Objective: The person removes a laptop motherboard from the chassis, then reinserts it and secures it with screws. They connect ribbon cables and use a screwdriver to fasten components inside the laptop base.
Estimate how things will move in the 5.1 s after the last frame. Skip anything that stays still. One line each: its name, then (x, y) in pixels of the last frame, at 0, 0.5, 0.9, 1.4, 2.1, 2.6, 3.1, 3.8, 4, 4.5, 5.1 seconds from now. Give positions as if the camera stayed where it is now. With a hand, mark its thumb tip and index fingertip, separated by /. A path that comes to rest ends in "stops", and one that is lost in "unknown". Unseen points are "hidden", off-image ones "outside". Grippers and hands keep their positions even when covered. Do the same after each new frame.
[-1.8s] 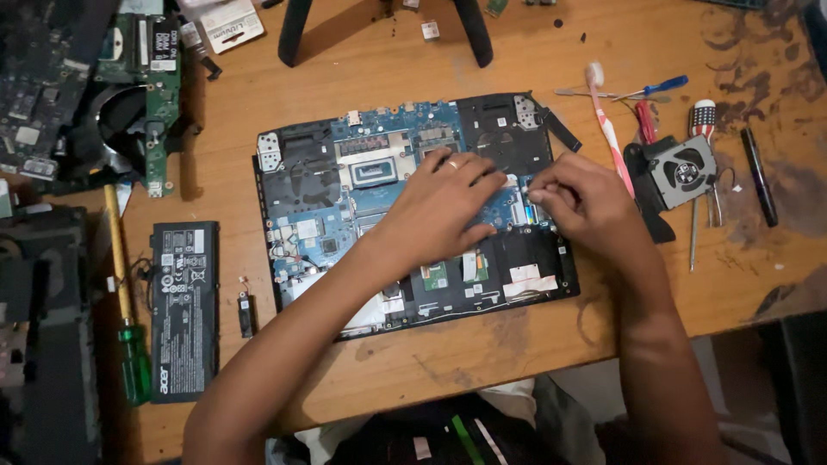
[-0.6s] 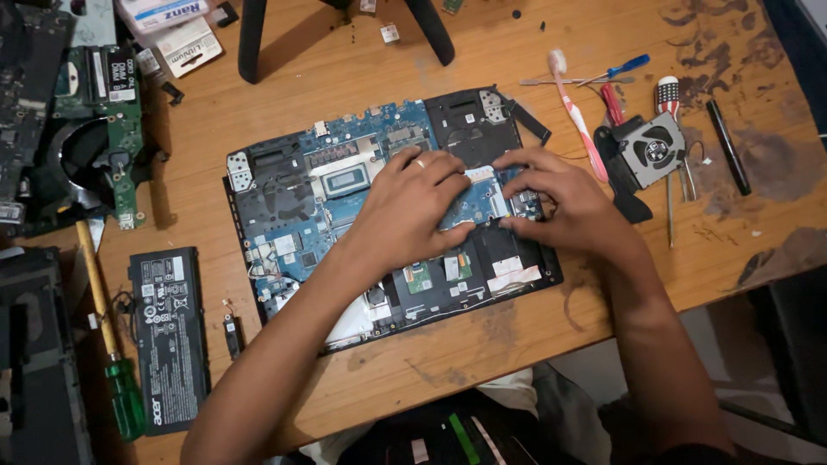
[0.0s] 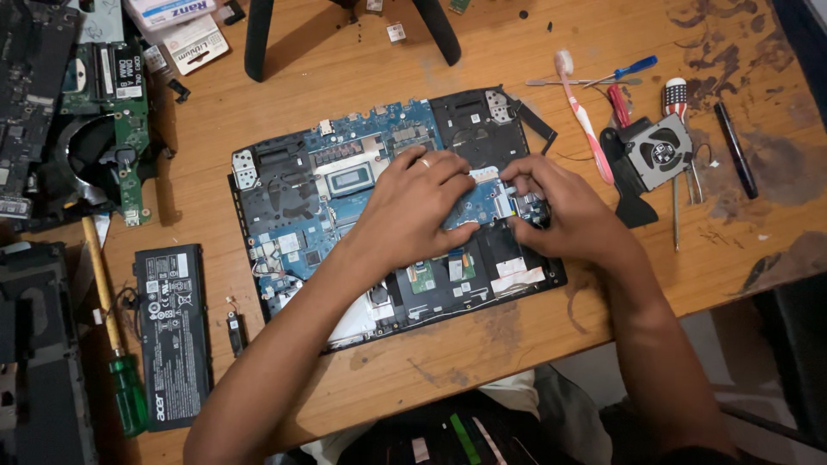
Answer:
left hand: (470, 231)/(467, 186) (471, 231)/(469, 187) (472, 232)/(469, 188) (471, 232)/(466, 190) (467, 234)/(465, 196) (447, 224)/(442, 188) (246, 213)/(253, 203) (269, 243)/(275, 230) (235, 220)/(243, 206) (236, 231)/(241, 219) (232, 243)/(255, 232)
right hand: (513, 225)/(507, 181) (514, 229)/(512, 183) (513, 231)/(512, 182) (516, 228)/(509, 183) (517, 225)/(513, 196) (488, 236)/(482, 187) (477, 227)/(470, 186) (481, 225)/(469, 188) (483, 223)/(470, 184) (490, 220)/(484, 186) (491, 217)/(489, 180)

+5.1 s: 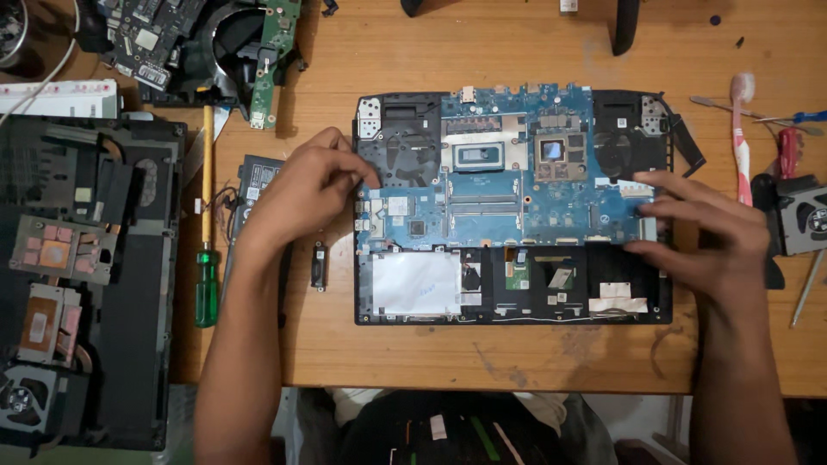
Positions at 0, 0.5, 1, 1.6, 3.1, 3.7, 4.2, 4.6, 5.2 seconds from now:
thin metal pry tool: (757, 116) (757, 116) (757, 116) (757, 116) (757, 116) (757, 116) (756, 111) (774, 114) hidden
pink and white toothbrush: (742, 152) (742, 152) (742, 152) (742, 152) (742, 152) (742, 152) (742, 152) (766, 142) (826, 167)
left hand: (348, 186)/(372, 182) (349, 187)/(376, 184) (436, 209)/(429, 186) (587, 262)/(616, 189) (597, 250)/(631, 191) (595, 248)/(617, 203) (595, 249)/(619, 200) (594, 249)/(622, 199) (601, 251)/(635, 192)
right hand: (623, 242)/(642, 204) (613, 247)/(623, 202) (620, 256)/(623, 198) (665, 236)/(669, 192) outside outside (750, 115)/(751, 112) (784, 106)/(788, 99) (791, 308)/(785, 317)

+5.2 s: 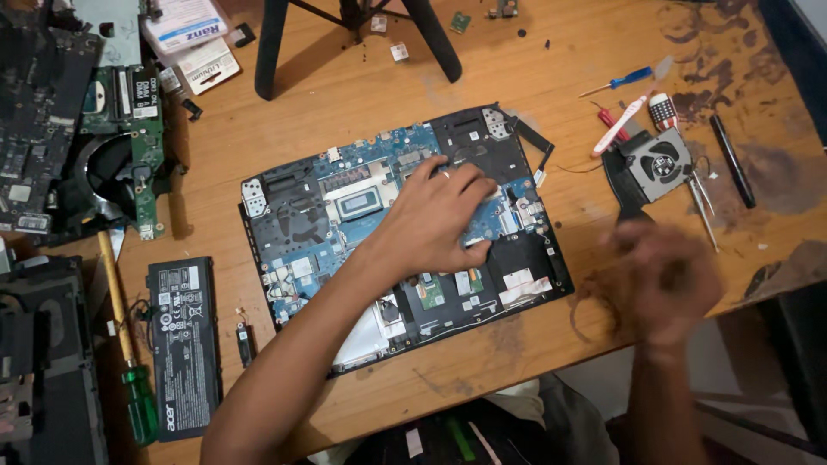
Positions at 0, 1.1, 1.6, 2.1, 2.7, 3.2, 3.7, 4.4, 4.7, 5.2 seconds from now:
thin metal pry tool: hidden (565, 286) (579, 270) (581, 265) (596, 288) (570, 247) (575, 248) (586, 242) (603, 241) (552, 195)
left hand: (484, 246)/(490, 188) (489, 249)/(495, 191) (486, 249)/(487, 200) (488, 250)/(486, 201) (482, 249)/(486, 202) (484, 248)/(486, 200) (486, 249)/(487, 203) (485, 248)/(485, 200) (461, 209)/(453, 166) (285, 373)/(249, 347)
right hand: (641, 243)/(643, 253) (553, 276)/(566, 285) (579, 259)/(583, 276) (594, 253)/(590, 272) (606, 277)/(607, 287) (566, 242)/(575, 241) (572, 238)/(577, 243) (594, 242)/(600, 252) (598, 237)/(611, 247) (551, 227)/(562, 209)

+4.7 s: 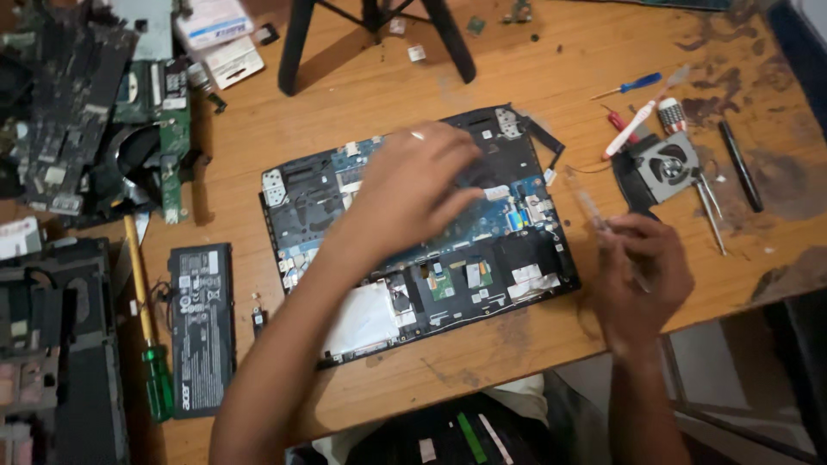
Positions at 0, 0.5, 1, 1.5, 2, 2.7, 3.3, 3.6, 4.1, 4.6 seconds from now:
thin metal pry tool: (612, 240) (570, 194) (572, 200) (575, 207) stops
left hand: (473, 202)/(467, 161) (298, 354)/(265, 328) (317, 358)/(277, 326) (352, 348)/(309, 303) (336, 347)/(300, 306) (255, 204)/(247, 203) (382, 283)/(370, 261) (390, 285)/(379, 263) (387, 280)/(375, 262) (382, 277)/(370, 263)
right hand: (607, 237)/(620, 247) (560, 226)/(572, 208) (495, 211)/(493, 194) (557, 170)/(569, 180) (528, 178)/(543, 186) (538, 165)/(547, 176) (512, 188)/(527, 191) (509, 190)/(526, 197) (519, 182)/(539, 184) (517, 187)/(535, 191)

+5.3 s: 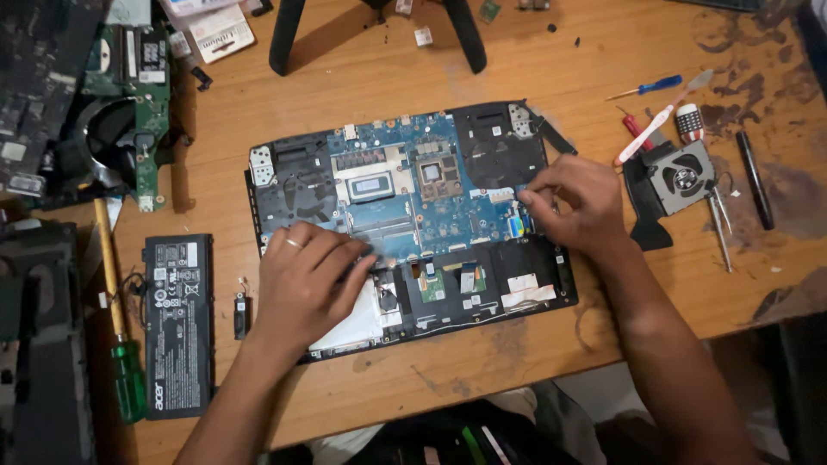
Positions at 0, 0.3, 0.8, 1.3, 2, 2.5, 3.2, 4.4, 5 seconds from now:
left hand: (371, 258)/(362, 246) (374, 257)/(365, 247) (381, 262)/(372, 252) (400, 274)/(393, 262) (402, 279)/(394, 270) (404, 278)/(395, 269) (406, 279)/(398, 267) (228, 204)/(218, 207) (292, 237)/(272, 213)
right hand: (521, 190)/(533, 189) (493, 269)/(519, 264) (484, 276)/(480, 271) (442, 287)/(446, 277) (442, 278)/(430, 262) (435, 269)/(432, 259) (432, 267)/(435, 257) (550, 165)/(555, 165) (536, 185)/(543, 173)

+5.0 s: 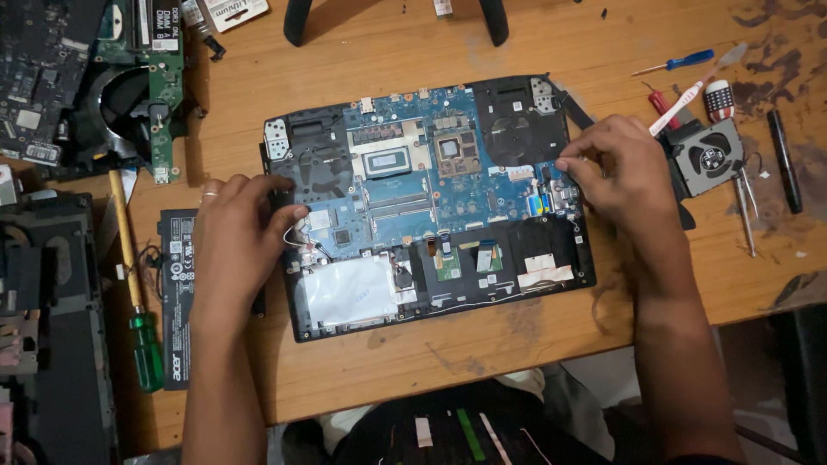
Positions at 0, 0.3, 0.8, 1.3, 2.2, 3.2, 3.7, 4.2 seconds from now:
right hand: (558, 166)/(567, 153) (550, 181)/(554, 169) (537, 187)/(540, 179) (535, 189)/(542, 172) (536, 187)/(546, 178) (543, 186)/(549, 182) (562, 187)/(559, 177) (552, 225)/(544, 196)

